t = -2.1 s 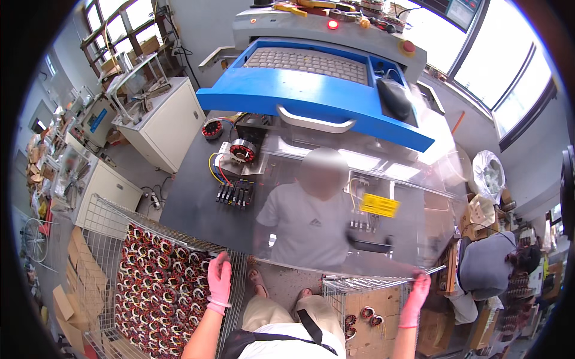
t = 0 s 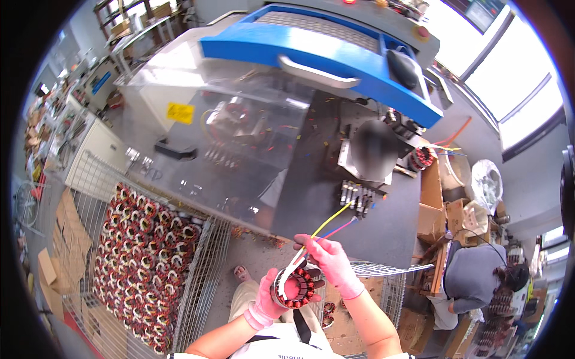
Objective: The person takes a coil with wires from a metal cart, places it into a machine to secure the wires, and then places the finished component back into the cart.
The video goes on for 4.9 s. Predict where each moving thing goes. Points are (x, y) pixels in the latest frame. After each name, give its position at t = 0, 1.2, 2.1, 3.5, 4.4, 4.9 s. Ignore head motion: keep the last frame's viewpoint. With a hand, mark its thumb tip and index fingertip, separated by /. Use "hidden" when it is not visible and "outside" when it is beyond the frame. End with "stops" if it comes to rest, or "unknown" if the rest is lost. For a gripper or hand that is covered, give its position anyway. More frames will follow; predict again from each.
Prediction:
red stator coil with wires: (295, 286) (164, 310) (161, 246) hidden hidden hidden
red stator coil with wires: (328, 320) hidden hidden (321, 317) (303, 352) (220, 353)
left hand: (270, 265)/(309, 261) (161, 322)/(169, 313) (188, 325)/(194, 319) (326, 291)/(325, 278) (298, 348)/(303, 335) (183, 323)/(199, 335)
right hand: (307, 248)/(301, 239) (167, 316)/(169, 307) (164, 259)/(162, 252) (322, 314)/(323, 311) (309, 357)/(323, 342) (216, 344)/(224, 331)

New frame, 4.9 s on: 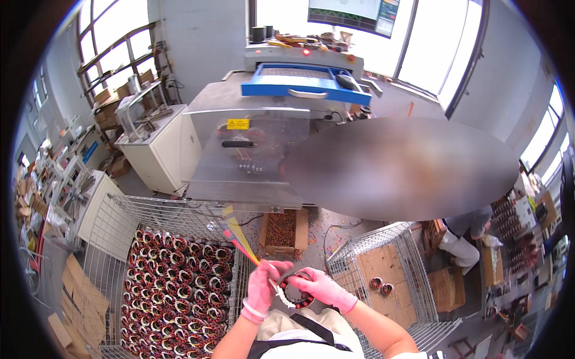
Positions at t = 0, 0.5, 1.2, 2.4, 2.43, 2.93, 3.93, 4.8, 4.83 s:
red stator coil with wires: (297, 291) (335, 234) (362, 189) (340, 145) stops
left hand: (262, 261)/(275, 277) (220, 251)/(214, 253) (341, 160)/(340, 167) (348, 191)/(344, 180) (346, 193)/(342, 181) (343, 189)/(338, 181) (340, 198)/(337, 186) (347, 183)/(341, 174) (346, 186)/(340, 175)
right hand: (292, 282)/(293, 277) (338, 218)/(338, 217) (363, 180)/(366, 176) (342, 162)/(342, 164) (342, 163)/(342, 164) (339, 168)/(342, 166) (338, 164)/(341, 163) stops

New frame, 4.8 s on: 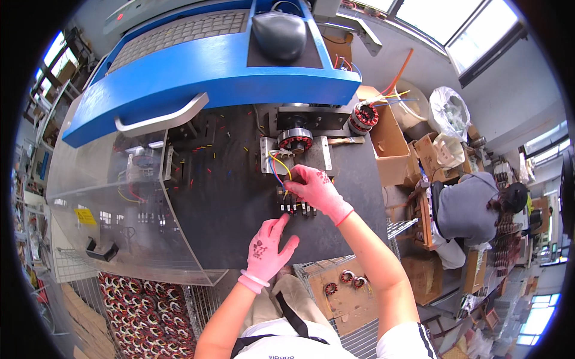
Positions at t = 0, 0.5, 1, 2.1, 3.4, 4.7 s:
clear sliding safety cover with yellow label: (124, 208) (124, 208) (124, 208) (331, 180) (360, 186) (360, 186)
red stator coil with wires: (142, 158) (142, 158) (142, 158) (142, 158) (163, 318) (152, 298)
left hand: (295, 241)/(287, 219) (288, 240)/(282, 216) (286, 276)/(284, 259) (158, 237)/(146, 222) (145, 317)/(163, 294) (197, 358)/(200, 349)
right hand: (285, 186)/(287, 185) (282, 190)/(288, 187) (216, 285)/(212, 255) (410, 226)/(415, 221) (145, 279)/(150, 273) (163, 302)/(160, 299)

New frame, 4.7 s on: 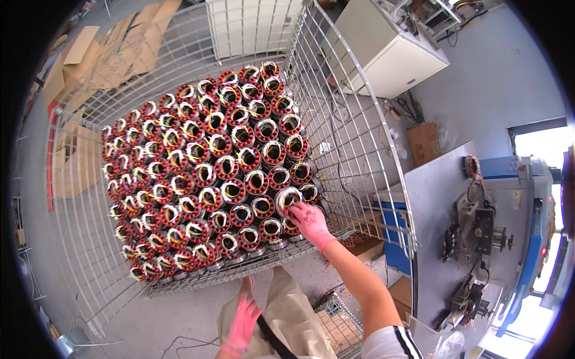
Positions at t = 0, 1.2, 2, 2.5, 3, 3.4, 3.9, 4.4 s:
red stator coil with wires: hidden hidden (313, 333) (310, 330) outside outside outside (438, 347)
left hand: (240, 304)/(246, 292) (266, 302)/(272, 297) (361, 345)/(372, 340) (358, 346)/(366, 340) outside outside (393, 308)/(384, 324) (429, 324)/(429, 308)
right hand: (291, 221)/(292, 213) (341, 305)/(348, 296) (312, 333)/(310, 331) (313, 333)/(309, 330) outside outside outside (441, 343)/(443, 332)

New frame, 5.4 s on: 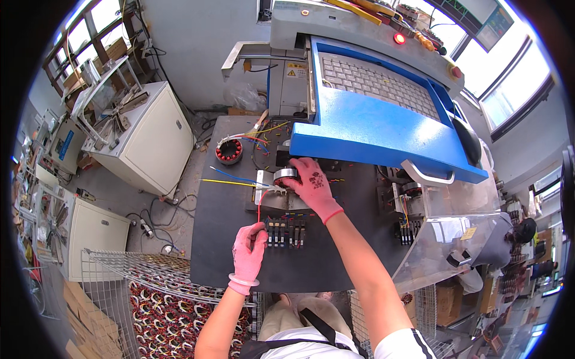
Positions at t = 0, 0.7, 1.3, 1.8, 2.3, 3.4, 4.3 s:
clear sliding safety cover with yellow label: (454, 233) (454, 233) (454, 233) (454, 233) (454, 233) (454, 233) (405, 223)
left hand: (264, 234)/(261, 225) (288, 263)/(282, 243) (213, 181)/(226, 171) (285, 264)/(278, 242) (275, 250)/(269, 236) (279, 265)/(269, 244) (266, 292)/(266, 285)
right hand: (287, 179)/(295, 163) (283, 217)/(286, 212) (278, 213)/(278, 217) (282, 216)/(285, 216) (278, 221)/(282, 217) (274, 221)/(280, 217) (460, 261)/(450, 261)

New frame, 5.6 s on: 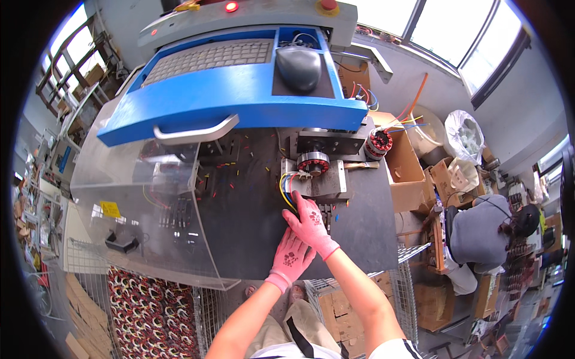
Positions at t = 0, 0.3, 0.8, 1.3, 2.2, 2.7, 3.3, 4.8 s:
red stator coil with wires: (314, 162) (307, 162) (282, 301) (231, 356) (172, 347) (165, 277) (168, 276) hidden
left hand: (313, 253)/(306, 231) (309, 251)/(306, 229) (252, 297)/(283, 279) (206, 349)/(235, 338) (165, 351)/(170, 342) (202, 353)/(206, 347) (199, 347)/(203, 340) (314, 294)/(305, 282)
right hand: (288, 213)/(296, 193) (308, 169)/(310, 151) (289, 288)/(289, 267) (216, 325)/(209, 316) (177, 355)/(177, 345) (169, 287)/(168, 282) (171, 282)/(171, 280) (345, 301)/(343, 305)

